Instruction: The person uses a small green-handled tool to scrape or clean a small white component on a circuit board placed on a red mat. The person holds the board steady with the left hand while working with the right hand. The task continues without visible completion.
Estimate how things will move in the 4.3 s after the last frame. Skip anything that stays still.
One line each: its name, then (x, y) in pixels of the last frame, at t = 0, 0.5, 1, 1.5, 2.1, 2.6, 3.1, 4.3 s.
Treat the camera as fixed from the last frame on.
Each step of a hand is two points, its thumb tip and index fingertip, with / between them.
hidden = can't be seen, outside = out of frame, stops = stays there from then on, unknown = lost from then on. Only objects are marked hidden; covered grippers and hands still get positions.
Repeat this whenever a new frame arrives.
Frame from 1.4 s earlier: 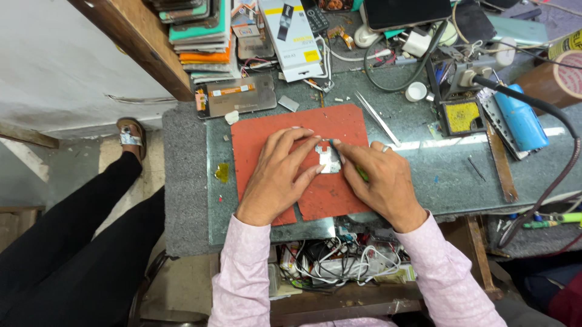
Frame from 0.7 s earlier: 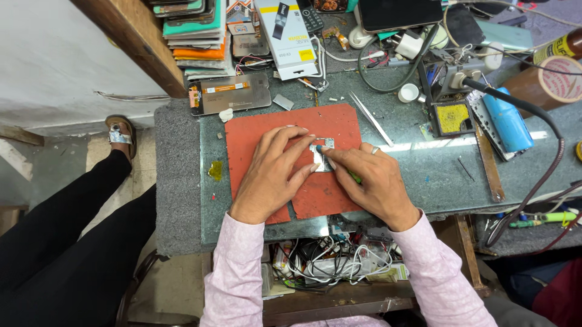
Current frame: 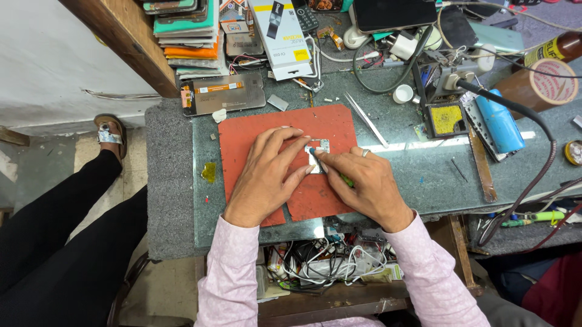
right hand: (329, 169)/(319, 152) (331, 166)/(321, 150) (333, 165)/(326, 147) (334, 168)/(324, 151) (334, 167)/(326, 149) (335, 165)/(326, 146) (335, 162)/(328, 142) (335, 167)/(323, 148)

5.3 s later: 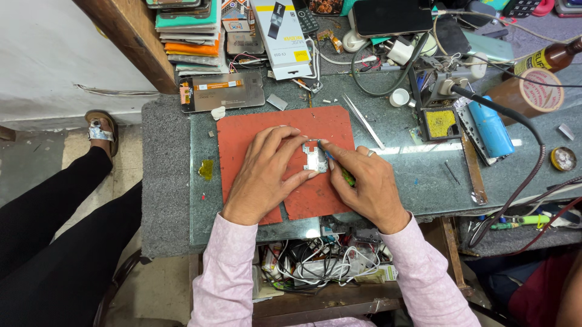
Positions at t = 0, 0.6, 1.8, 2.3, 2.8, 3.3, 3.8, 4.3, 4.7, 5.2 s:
small green-handled brush tool: (345, 174) (335, 186) (336, 187) (348, 165) (344, 164) (347, 171) (348, 170) (345, 180) stops
left hand: (311, 177)/(303, 138) (310, 176)/(302, 137) (310, 177)/(301, 139) (310, 177)/(303, 138) (312, 176)/(306, 135) (321, 178)/(305, 135) (314, 175)/(308, 133) (311, 173)/(311, 131) (307, 168)/(311, 132) (301, 164)/(311, 132)
right hand: (333, 167)/(325, 141) (329, 181)/(323, 158) (331, 179)/(326, 157) (332, 158)/(326, 140) (335, 162)/(327, 147) (335, 165)/(328, 145) (336, 164)/(331, 145) (332, 172)/(323, 150) stops

